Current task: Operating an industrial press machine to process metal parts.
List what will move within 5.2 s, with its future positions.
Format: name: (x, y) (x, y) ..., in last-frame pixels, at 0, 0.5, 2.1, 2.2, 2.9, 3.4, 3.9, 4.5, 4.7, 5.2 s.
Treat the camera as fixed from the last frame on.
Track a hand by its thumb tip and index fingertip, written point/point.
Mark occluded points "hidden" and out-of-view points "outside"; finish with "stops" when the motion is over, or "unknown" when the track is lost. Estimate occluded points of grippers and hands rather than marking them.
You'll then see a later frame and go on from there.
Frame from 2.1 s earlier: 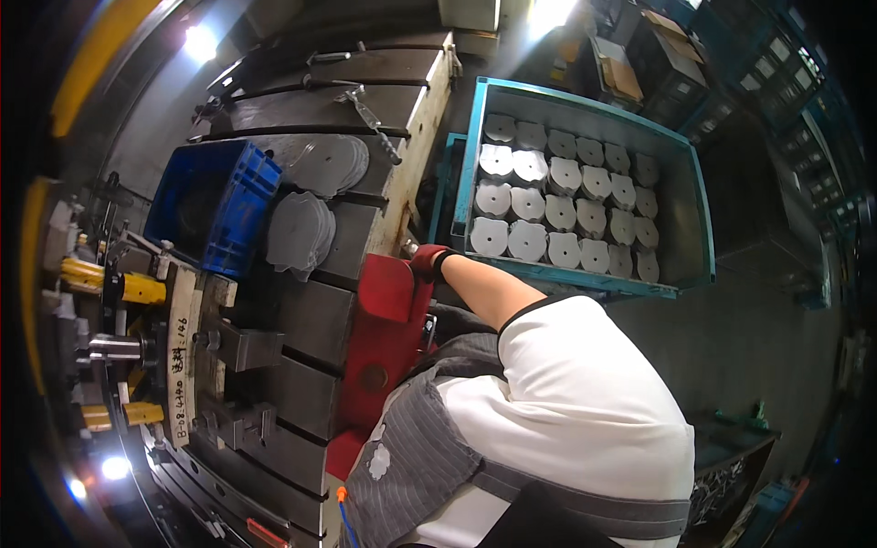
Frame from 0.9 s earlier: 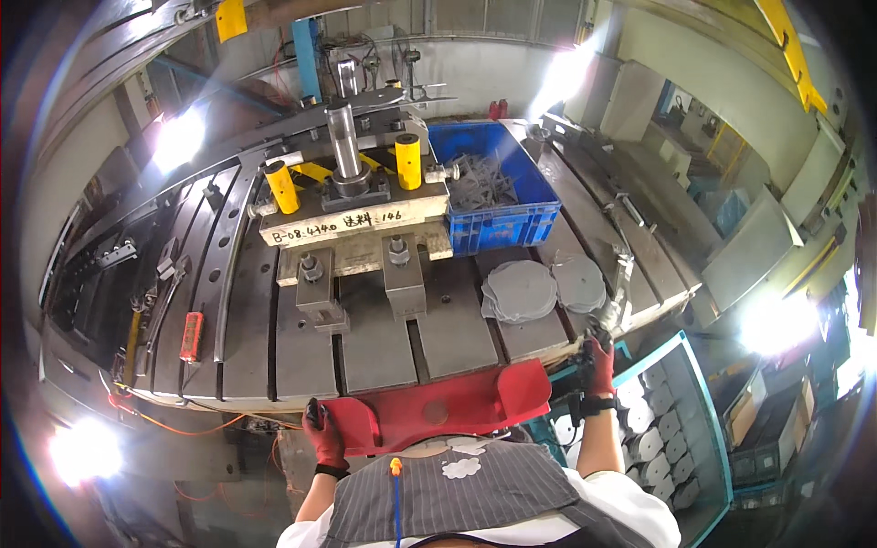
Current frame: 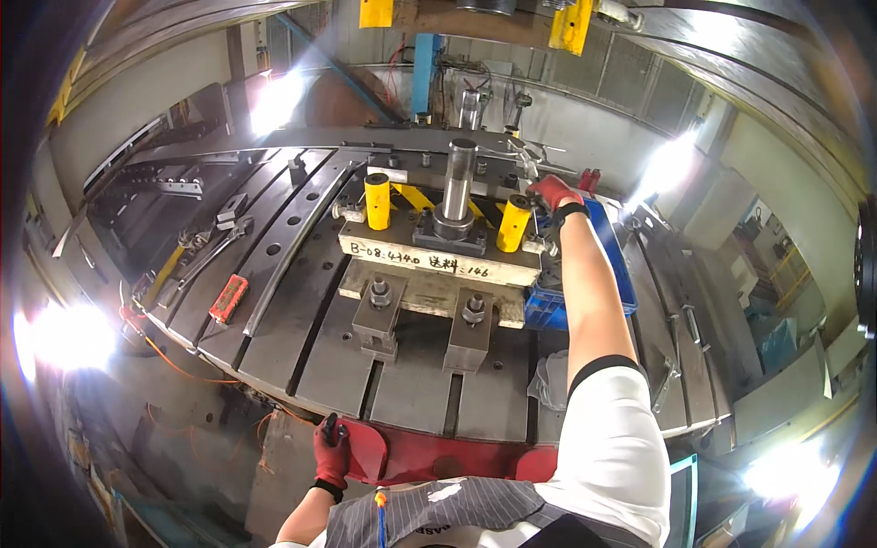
metal gripping pliers: (528, 163) (560, 162) hidden hidden hidden hidden (648, 438) (555, 170) (538, 157) (543, 156)
round gray metal blank: (502, 142) (527, 121) (624, 393) stops
round gray metal blank: hidden hidden hidden hidden hidden hidden (515, 145) (515, 145) (515, 145) (522, 119)
left hand: (343, 429)/(334, 418) (344, 432)/(337, 421) (344, 447)/(352, 442) (345, 445)/(351, 442) (356, 451)/(361, 442) (345, 446)/(346, 435) (339, 423)/(337, 417) (344, 433)/(333, 423) stops
right hand: (525, 190)/(538, 192) (555, 199)/(560, 191) (551, 495)/(545, 489) (549, 493)/(547, 492) (548, 486)/(544, 484) (546, 491)/(543, 483) (602, 473)/(616, 460) (548, 209)/(557, 197) (534, 192)/(544, 185) (540, 180)/(551, 174)

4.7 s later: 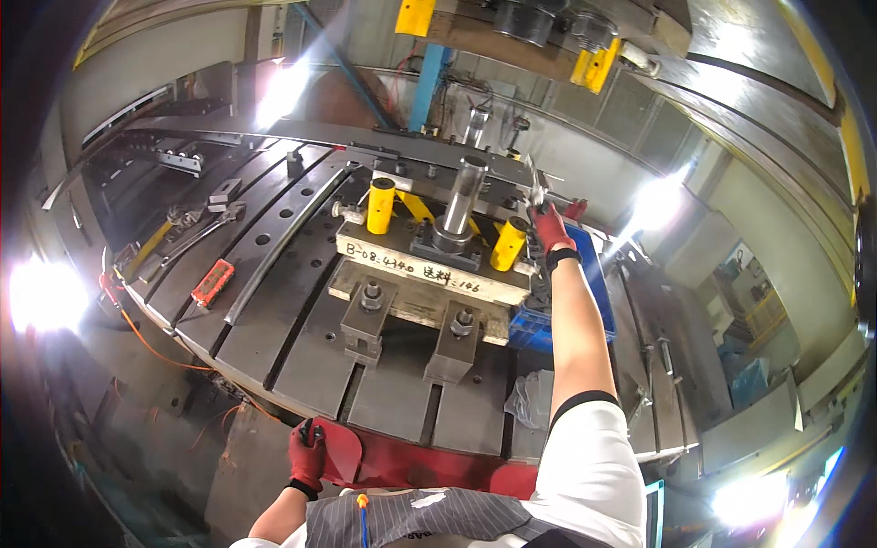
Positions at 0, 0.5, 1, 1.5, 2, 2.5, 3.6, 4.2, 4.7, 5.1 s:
metal gripping pliers: (536, 182) (541, 182) (628, 357) (622, 443) (614, 500) hidden hidden (621, 473) (558, 220) (537, 196)
round gray metal blank: (510, 167) (523, 144) (603, 300) (602, 412) (602, 412) (602, 412) (602, 412) (602, 412) hidden hidden
left hand: (319, 434)/(309, 423) (319, 435)/(309, 425) (316, 430)/(311, 419) (313, 426)/(312, 421) (296, 447)/(302, 438) (325, 447)/(332, 440) (330, 443)/(332, 435) (309, 427)/(308, 419) (315, 430)/(310, 420) (318, 432)/(310, 421)
right hand: (528, 216)/(537, 210) (535, 205)/(546, 200) (622, 397)/(627, 384) (613, 466)/(614, 461) (597, 511)/(589, 511) (510, 497)/(507, 496) (514, 497)/(511, 493) (596, 486)/(593, 479) (557, 261)/(556, 252) (527, 220)/(535, 216)

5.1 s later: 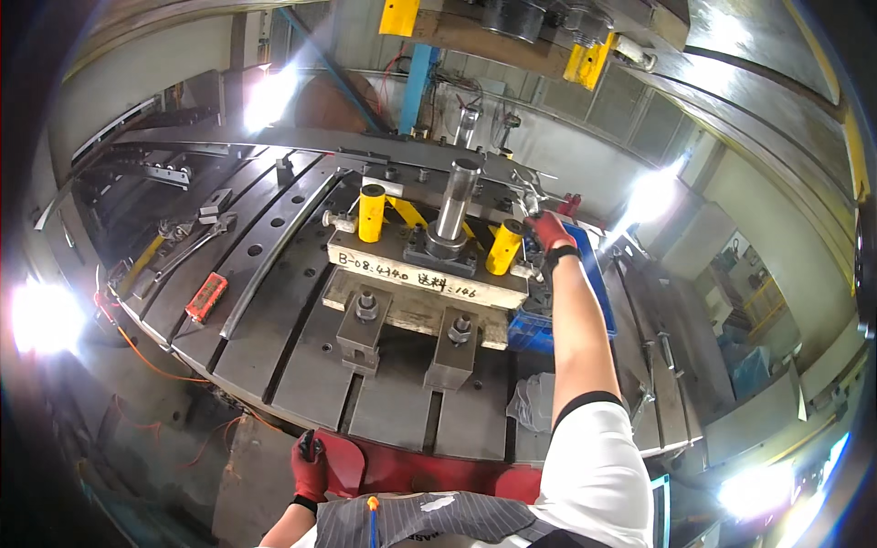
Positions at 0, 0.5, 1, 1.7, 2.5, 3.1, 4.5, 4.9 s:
metal gripping pliers: (529, 196) (529, 196) (522, 194) (588, 436) (544, 492) hidden (610, 414) (553, 218)
round gray metal blank: (503, 169) (503, 168) (499, 161) (557, 401) stops
left hand: (319, 445)/(310, 435) (319, 444)/(308, 433) (317, 448)/(309, 437) (315, 445)/(309, 431) (321, 454)/(326, 450) (333, 454)/(335, 452) (317, 438)/(311, 429) (320, 444)/(311, 434)
right hand: (520, 221)/(528, 217) (523, 221)/(535, 219) (519, 218)/(538, 205) (585, 468)/(598, 452) (531, 509)/(529, 509) (516, 500)/(512, 495) (593, 441)/(597, 428) (547, 258)/(551, 250)

